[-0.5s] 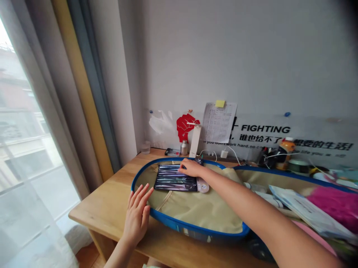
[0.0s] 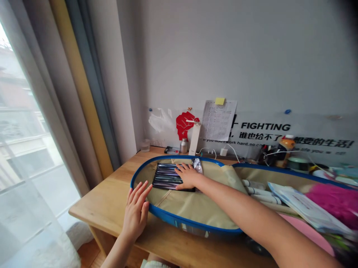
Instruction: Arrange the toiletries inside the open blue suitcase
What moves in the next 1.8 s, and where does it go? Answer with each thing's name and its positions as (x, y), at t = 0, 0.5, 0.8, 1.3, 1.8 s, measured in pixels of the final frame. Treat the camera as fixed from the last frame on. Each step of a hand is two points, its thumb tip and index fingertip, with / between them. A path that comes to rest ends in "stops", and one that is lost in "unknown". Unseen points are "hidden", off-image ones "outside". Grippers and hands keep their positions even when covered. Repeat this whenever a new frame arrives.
right hand: (174, 189)/(173, 169) (173, 188)/(173, 168) (174, 185)/(173, 163) (276, 191)/(286, 191) (282, 196)/(286, 186)

